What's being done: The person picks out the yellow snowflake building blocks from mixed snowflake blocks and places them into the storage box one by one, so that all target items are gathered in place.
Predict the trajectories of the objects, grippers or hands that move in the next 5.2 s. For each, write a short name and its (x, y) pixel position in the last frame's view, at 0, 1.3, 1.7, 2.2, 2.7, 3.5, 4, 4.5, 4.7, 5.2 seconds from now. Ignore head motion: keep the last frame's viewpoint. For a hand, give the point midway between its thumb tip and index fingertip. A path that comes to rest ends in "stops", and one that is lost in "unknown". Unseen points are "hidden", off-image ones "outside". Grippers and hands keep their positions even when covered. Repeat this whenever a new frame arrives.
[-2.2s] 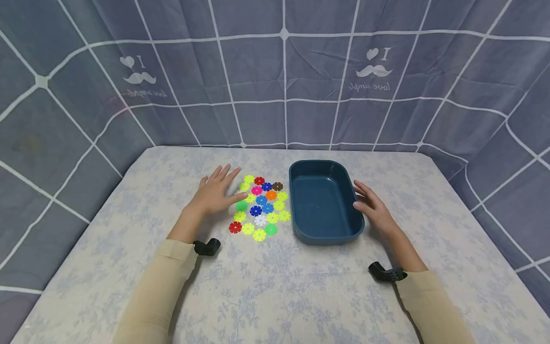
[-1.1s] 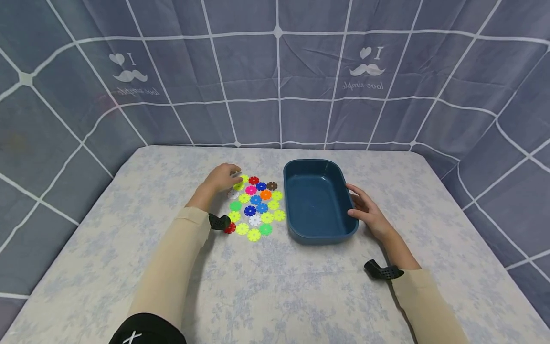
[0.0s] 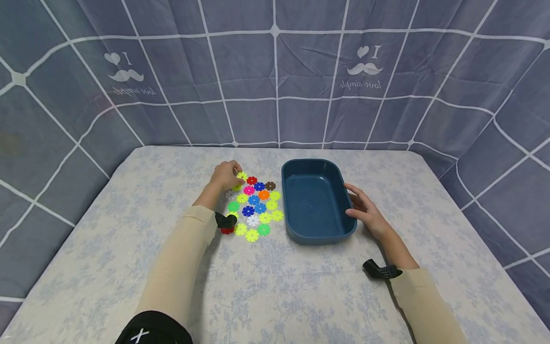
yellow snowflake block: (242, 177) (250, 167) (258, 164) (270, 163) (283, 164) (298, 164) (309, 165) (316, 166) (319, 167) (321, 171)
left hand: (238, 177) (247, 168) (255, 165) (268, 163) (281, 163) (296, 164) (306, 165) (314, 165) (316, 167) (318, 171)

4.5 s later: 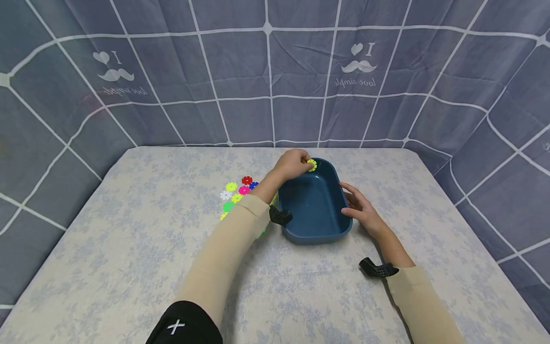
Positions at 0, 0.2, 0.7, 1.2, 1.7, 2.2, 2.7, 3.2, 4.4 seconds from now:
yellow snowflake block: (311, 165) (314, 166) (316, 169) (318, 178) (319, 182) (317, 179) (314, 186) stops
left hand: (309, 164) (311, 166) (314, 170) (315, 178) (316, 181) (313, 179) (312, 181) (313, 177) (309, 158)

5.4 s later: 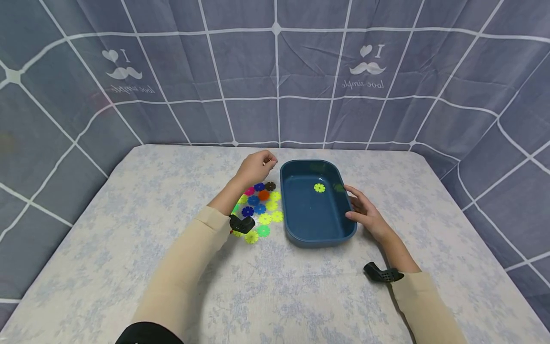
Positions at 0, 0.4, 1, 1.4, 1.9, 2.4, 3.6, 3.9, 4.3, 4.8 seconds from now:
left hand: (273, 162) (258, 169) (238, 176) (230, 178) (229, 181) (234, 186) (232, 185) (231, 183) (230, 181) (230, 177)

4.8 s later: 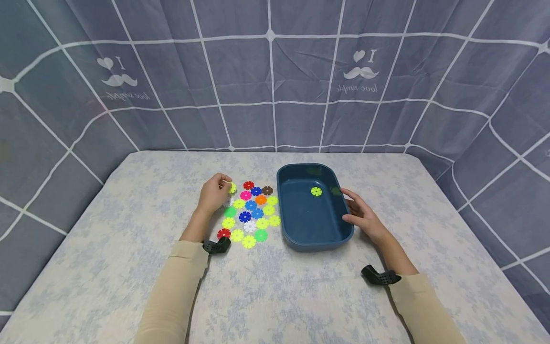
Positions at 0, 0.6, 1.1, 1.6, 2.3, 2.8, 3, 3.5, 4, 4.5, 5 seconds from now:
yellow snowflake block: (232, 188) (248, 176) (257, 173) (269, 174) (289, 173) (303, 169) (309, 170) (320, 174) (325, 182) (325, 191) (321, 201)
left hand: (227, 182) (244, 171) (254, 168) (267, 168) (288, 167) (301, 163) (306, 163) (318, 168) (325, 176) (325, 185) (320, 198)

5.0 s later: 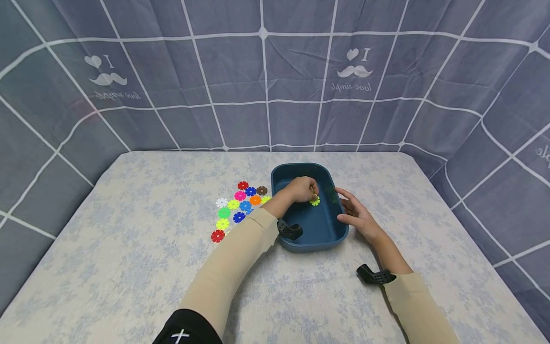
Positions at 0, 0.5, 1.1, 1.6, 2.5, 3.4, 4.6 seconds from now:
left hand: (315, 197) (315, 200) (314, 199) (317, 195) (323, 178) (298, 173) (252, 190)

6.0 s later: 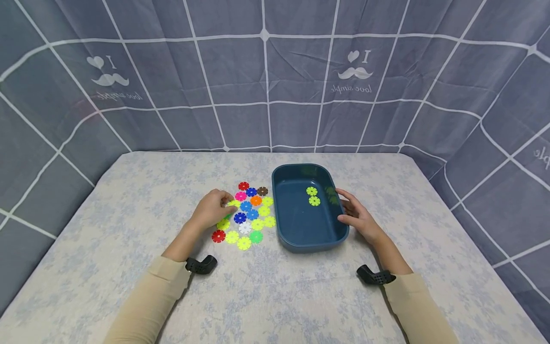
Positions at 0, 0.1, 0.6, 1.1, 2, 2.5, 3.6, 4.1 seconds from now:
yellow snowflake block: (234, 204) (234, 203) (234, 203) (235, 205) (238, 202) (248, 192) (284, 180) (294, 184)
left hand: (231, 205) (231, 205) (230, 205) (228, 203) (233, 199) (243, 189) (280, 178) (291, 180)

